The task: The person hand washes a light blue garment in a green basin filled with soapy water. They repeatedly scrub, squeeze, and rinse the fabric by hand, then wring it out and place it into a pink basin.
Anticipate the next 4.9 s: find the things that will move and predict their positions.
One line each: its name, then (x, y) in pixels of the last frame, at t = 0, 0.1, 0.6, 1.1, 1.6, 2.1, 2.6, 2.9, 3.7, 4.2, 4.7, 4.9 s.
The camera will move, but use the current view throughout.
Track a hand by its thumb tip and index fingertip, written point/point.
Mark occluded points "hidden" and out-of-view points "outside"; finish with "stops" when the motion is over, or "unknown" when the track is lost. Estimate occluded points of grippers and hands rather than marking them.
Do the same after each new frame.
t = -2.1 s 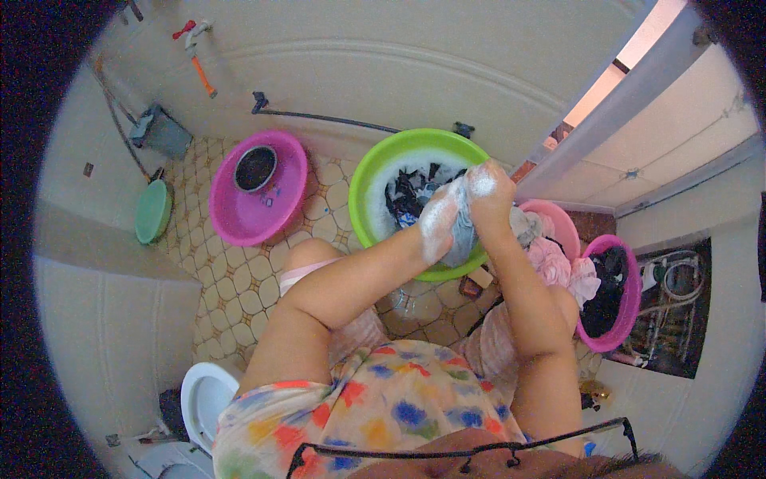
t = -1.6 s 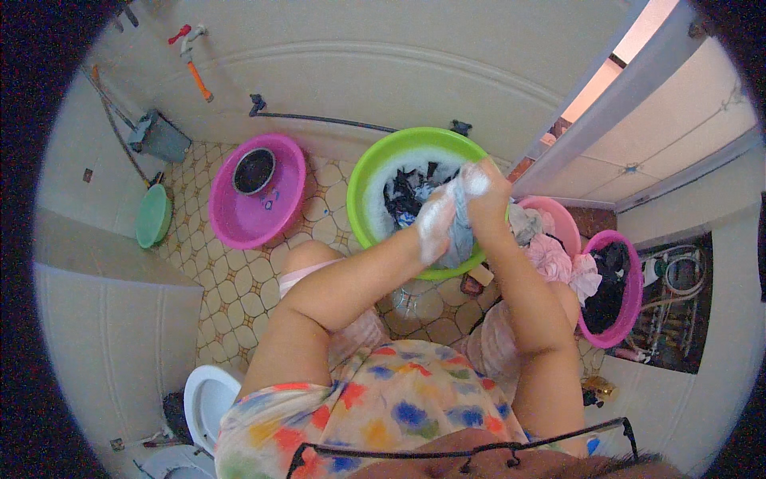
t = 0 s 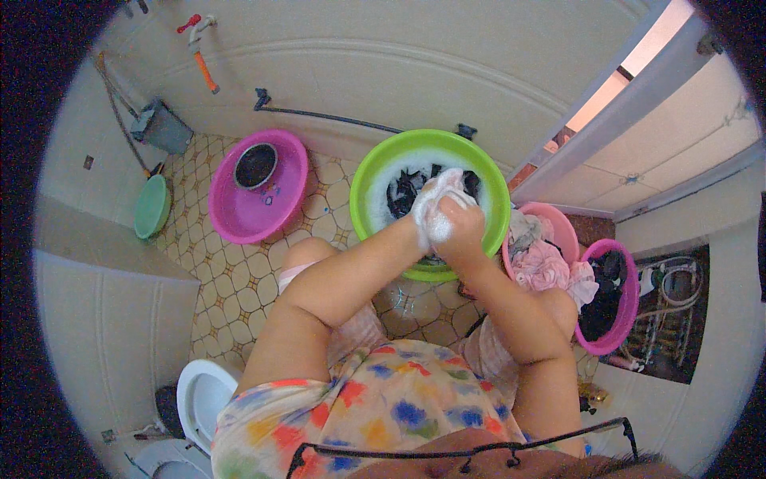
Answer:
light blue garment: (436, 251) (453, 243) (463, 232) (461, 229) (448, 228) (464, 232) (463, 215) (472, 218) (441, 255) (454, 251) (462, 245) (454, 252)
left hand: (455, 178)/(464, 187) (465, 179)/(476, 185) (466, 184)/(478, 186) (464, 181)/(481, 186) (442, 174)/(443, 186) (456, 230)/(463, 205) (433, 186)/(428, 169) (460, 196)/(458, 183) (458, 187)/(473, 189) (462, 187)/(477, 190) (461, 182)/(470, 190) (461, 184)/(471, 192)
right hand: (443, 200)/(450, 200) (462, 190)/(468, 193) (470, 182)/(475, 184) (473, 175)/(474, 182) (464, 214)/(449, 211) (479, 221)/(484, 195) (498, 194)/(501, 185) (513, 173)/(517, 163) (445, 196)/(454, 196) (451, 193)/(458, 199) (458, 192)/(462, 189) (453, 198)/(455, 195)

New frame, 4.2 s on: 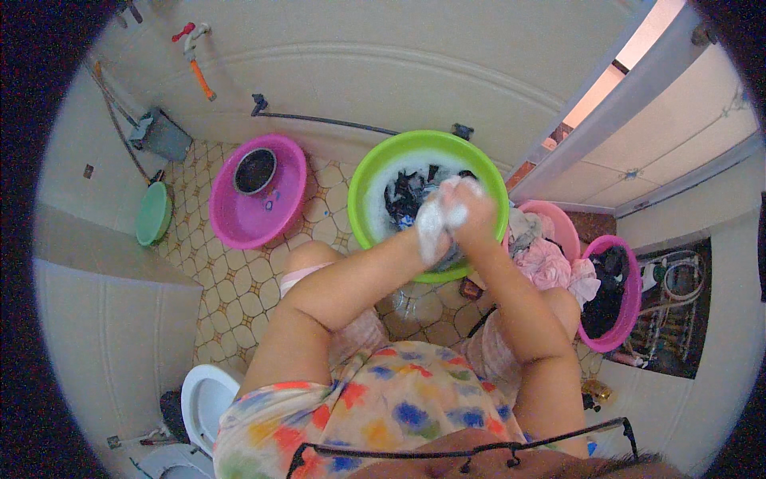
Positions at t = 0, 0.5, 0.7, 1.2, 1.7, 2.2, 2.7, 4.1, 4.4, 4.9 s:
light blue garment: (449, 251) (456, 245) (449, 252) (443, 258) (435, 261) (435, 262) (428, 261) (448, 226) (462, 230) (467, 219)
left hand: (455, 186)/(470, 188) (454, 182)/(463, 189) (454, 183)/(464, 191) (451, 182)/(459, 189) (447, 182)/(452, 188) (450, 189)/(463, 188) (444, 179)/(454, 182) (444, 175)/(444, 177) (455, 217)/(458, 199) (448, 204)/(441, 190)
right hand: (444, 193)/(451, 198) (450, 191)/(454, 188) (445, 197)/(447, 195) (441, 196)/(449, 195) (443, 195)/(454, 204) (434, 205)/(439, 207) (429, 211)/(434, 212) (473, 218)/(464, 211) (491, 193)/(488, 184) (514, 178)/(511, 172)

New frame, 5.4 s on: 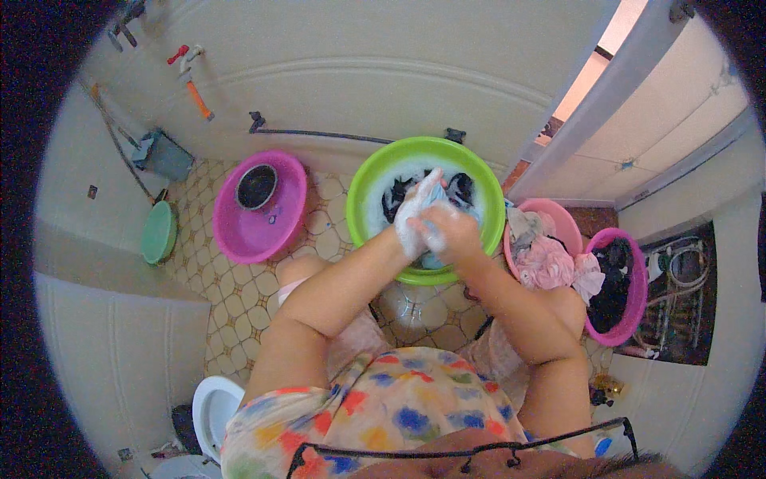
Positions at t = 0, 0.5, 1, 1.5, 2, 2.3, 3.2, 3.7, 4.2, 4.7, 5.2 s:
light blue garment: (434, 206) (434, 257) (433, 259) (441, 257) (444, 252) (432, 257) (442, 253) (437, 257) (429, 261) stops
left hand: (435, 178)/(441, 184) (437, 177)/(448, 186) (435, 175)/(445, 184) (447, 184)/(454, 193) (450, 177)/(459, 185) (439, 172)/(451, 178) (444, 174)/(458, 175) (447, 177)/(455, 184) stops
right hand: (424, 216)/(430, 209) (423, 196)/(436, 198) (426, 199)/(432, 201) (433, 192)/(443, 195) (441, 186)/(449, 188) (426, 197)/(436, 198) (436, 193)/(442, 197) (430, 195)/(440, 203) (427, 207)/(435, 206) (421, 202)/(435, 209) (418, 218)/(428, 215)

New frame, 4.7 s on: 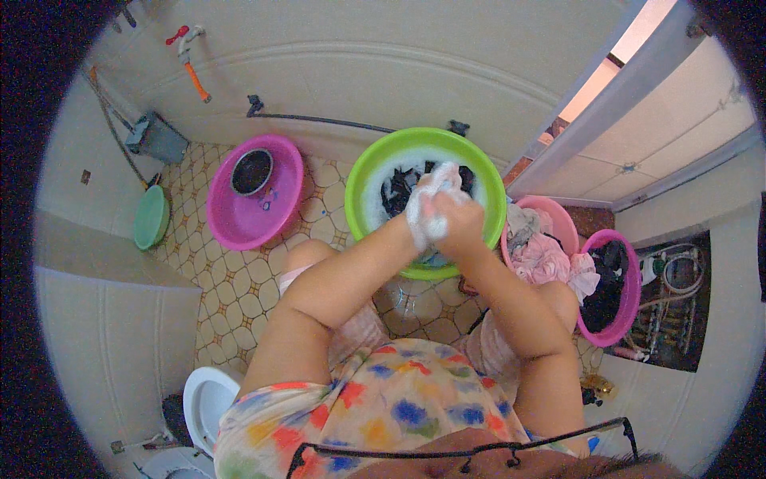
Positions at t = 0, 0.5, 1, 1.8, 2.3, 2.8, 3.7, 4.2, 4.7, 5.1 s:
light blue garment: (433, 256) (430, 255) (468, 220) (455, 222) (470, 223) (471, 221) (473, 214) (455, 245) (466, 233) (458, 245)
left hand: (448, 174)/(461, 177) (452, 172)/(462, 177) (464, 175)/(483, 181) (441, 180)/(450, 184) (459, 206)/(454, 194) (450, 190)/(449, 189) (464, 190)/(465, 183) (460, 182)/(474, 174) (464, 189)/(478, 193) (466, 185)/(483, 188)
right hand: (432, 196)/(445, 204) (427, 212)/(438, 209) (490, 167)/(493, 178) (495, 205)/(497, 193) (507, 187)/(506, 191) (509, 186)/(505, 190) (523, 167)/(517, 164) (453, 188)/(458, 188) (464, 180)/(467, 179) (455, 187)/(458, 188)

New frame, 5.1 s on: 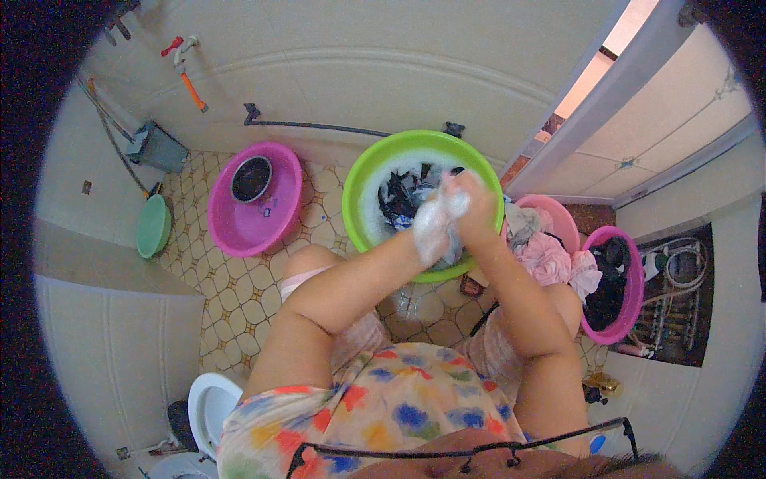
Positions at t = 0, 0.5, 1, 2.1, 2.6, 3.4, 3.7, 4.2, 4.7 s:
light blue garment: (451, 245) (453, 243) (456, 237) (458, 228) (453, 238) (442, 251) stops
left hand: (456, 185)/(473, 186) (450, 188)/(469, 184) (458, 183)/(472, 184) (459, 185)/(473, 189) (455, 179)/(469, 181) (455, 178)/(462, 189) (448, 178)/(460, 185) (445, 180)/(454, 185) (451, 183)/(464, 187)
right hand: (444, 187)/(448, 188) (445, 182)/(453, 189) (455, 177)/(461, 185) (457, 176)/(462, 182) (447, 189)/(453, 190) (442, 190)/(449, 197) (439, 195)/(445, 198) (432, 199)/(442, 205) (439, 194)/(448, 200)

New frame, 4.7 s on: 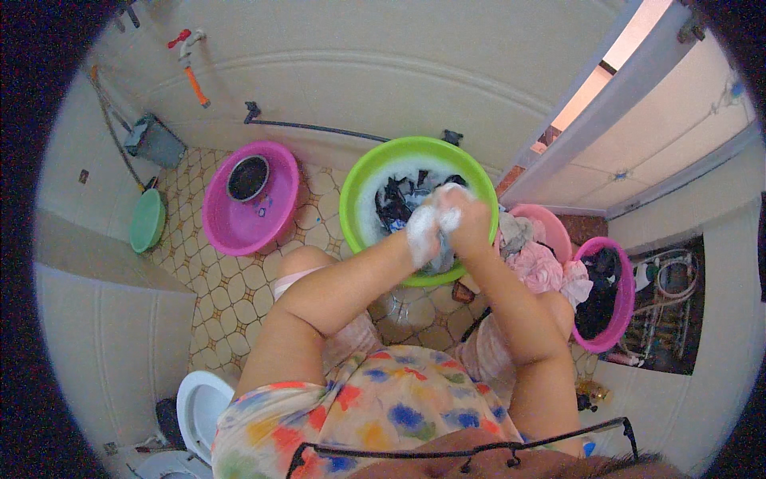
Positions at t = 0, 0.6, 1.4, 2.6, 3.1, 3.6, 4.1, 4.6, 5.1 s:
light blue garment: (442, 255) (424, 264) (456, 236) (426, 263) (420, 265) (449, 222) (429, 221) (442, 234) (433, 226)
left hand: (449, 190)/(462, 195) (446, 194)/(460, 199) (460, 192)/(474, 196) (437, 184)/(458, 182) (433, 188)/(447, 189) (427, 172)/(447, 181) (402, 167)/(416, 170) (430, 229)/(430, 209) (419, 183)/(426, 181)
right hand: (437, 201)/(445, 207) (421, 213)/(432, 218) (458, 184)/(462, 193) (422, 219)/(423, 215) (420, 222)/(421, 214) (478, 192)/(477, 190) (472, 238)/(469, 212) (487, 212)/(488, 209) (467, 231)/(467, 227)

